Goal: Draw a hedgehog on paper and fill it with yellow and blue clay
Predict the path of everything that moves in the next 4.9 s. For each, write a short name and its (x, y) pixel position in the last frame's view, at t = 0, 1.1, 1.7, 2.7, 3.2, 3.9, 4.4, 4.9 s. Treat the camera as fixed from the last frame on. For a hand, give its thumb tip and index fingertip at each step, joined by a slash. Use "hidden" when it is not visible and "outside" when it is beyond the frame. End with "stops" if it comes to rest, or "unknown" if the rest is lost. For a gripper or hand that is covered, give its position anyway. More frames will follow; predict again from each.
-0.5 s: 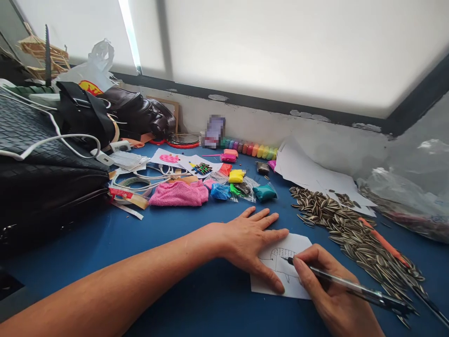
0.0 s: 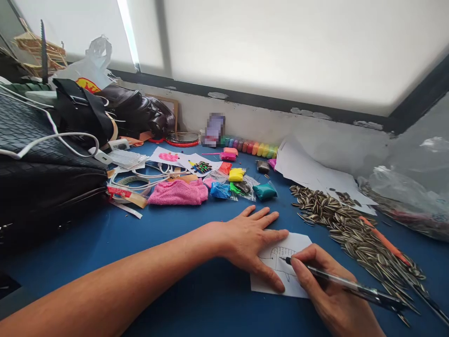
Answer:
black and clear pen: (342, 283) (343, 284) (348, 282) (348, 284) (359, 280) (350, 280) (351, 281) (358, 281)
right hand: (293, 258)/(295, 272) (292, 261)/(296, 276) (295, 256)/(300, 272) (294, 258)/(300, 275) (307, 255)/(310, 271) (299, 256)/(303, 272) (299, 258)/(304, 273) (304, 257)/(309, 272)

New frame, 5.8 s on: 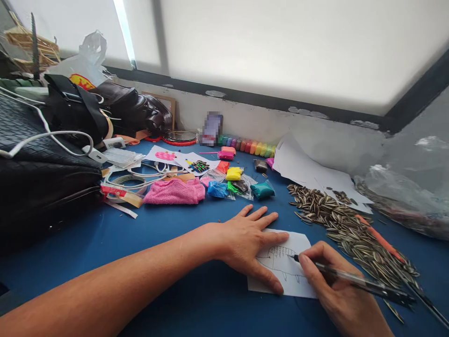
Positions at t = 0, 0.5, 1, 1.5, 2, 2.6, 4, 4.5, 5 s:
black and clear pen: (351, 278) (351, 279) (358, 277) (354, 275) (354, 276) (366, 276) (359, 276) (368, 278) (365, 276)
right hand: (299, 254)/(305, 271) (298, 256)/(305, 274) (306, 255)/(312, 275) (303, 254)/(308, 273) (304, 254)/(308, 273) (312, 252)/(320, 275) (305, 253)/(314, 275) (312, 254)/(319, 277) (312, 253)/(317, 274)

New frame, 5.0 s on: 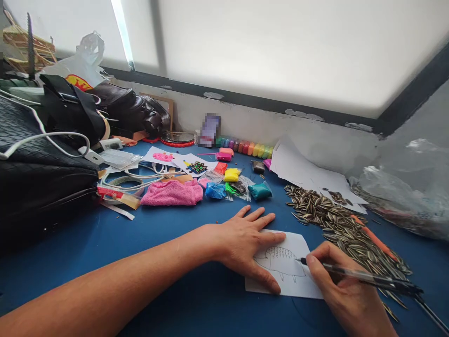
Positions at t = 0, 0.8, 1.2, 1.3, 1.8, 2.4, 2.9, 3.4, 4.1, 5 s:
black and clear pen: (358, 275) (356, 275) (366, 278) (374, 281) (339, 285) (333, 284) (334, 284) (348, 286) (339, 283) (348, 283)
right hand: (308, 253)/(313, 274) (307, 254)/(313, 277) (309, 254)/(315, 273) (313, 254)/(318, 273) (288, 260)/(293, 277) (284, 261)/(289, 277) (285, 261)/(289, 277) (294, 258)/(298, 276) (287, 260)/(292, 275) (296, 258)/(299, 276)

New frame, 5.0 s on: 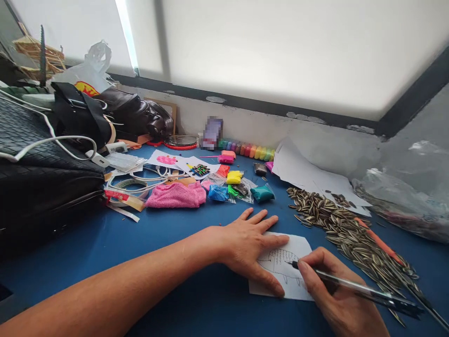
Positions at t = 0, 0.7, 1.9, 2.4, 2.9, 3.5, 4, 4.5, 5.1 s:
black and clear pen: (352, 286) (346, 283) (351, 282) (351, 283) (351, 283) (359, 283) (353, 281) (355, 281) (361, 279)
right hand: (299, 260)/(303, 278) (296, 260)/(301, 278) (300, 259)/(307, 278) (299, 260)/(306, 277) (301, 260)/(307, 279) (306, 260)/(312, 281) (305, 259)/(310, 278) (305, 260)/(311, 280) (309, 257)/(317, 280)

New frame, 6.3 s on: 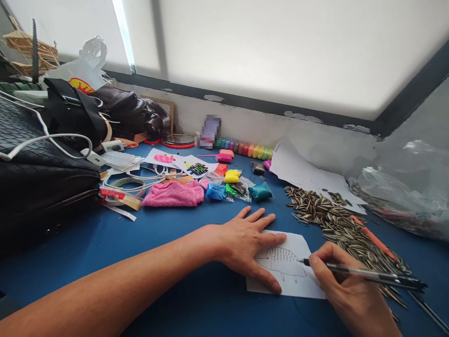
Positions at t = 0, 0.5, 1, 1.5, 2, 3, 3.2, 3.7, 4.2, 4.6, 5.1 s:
black and clear pen: (361, 273) (354, 274) (355, 274) (360, 271) (359, 271) (360, 270) (360, 270) (363, 271) (361, 291) (350, 292) (349, 292)
right hand: (310, 252)/(317, 276) (306, 253)/(313, 275) (306, 254)/(314, 278) (312, 253)/(318, 274) (310, 253)/(315, 274) (311, 252)/(319, 275) (311, 252)/(319, 274) (314, 253)/(321, 277) (311, 262)/(313, 282) (297, 263)/(299, 278) (292, 263)/(296, 274)

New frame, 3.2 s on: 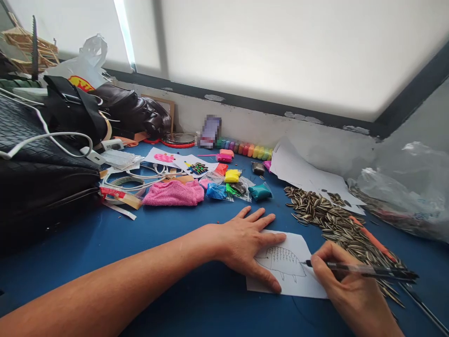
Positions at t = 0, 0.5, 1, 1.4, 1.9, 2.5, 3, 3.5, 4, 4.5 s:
black and clear pen: (359, 270) (361, 270) (360, 290) (349, 291) (348, 291) (346, 289) (337, 284) (333, 285) (334, 285) (341, 283)
left hand: (284, 298)/(289, 238) (283, 297)/(289, 237) (267, 246)/(279, 230) (265, 240)/(262, 230) (261, 236)/(258, 237) (256, 232)/(259, 232) (269, 260)/(270, 245) (266, 270)/(268, 248) stops
right hand: (311, 251)/(318, 274) (314, 252)/(321, 277) (310, 261)/(313, 282) (297, 262)/(299, 277) (292, 262)/(295, 273) (291, 264)/(294, 277) (288, 263)/(289, 277) (286, 262)/(286, 275) (287, 263)/(287, 277) (291, 258)/(295, 276)

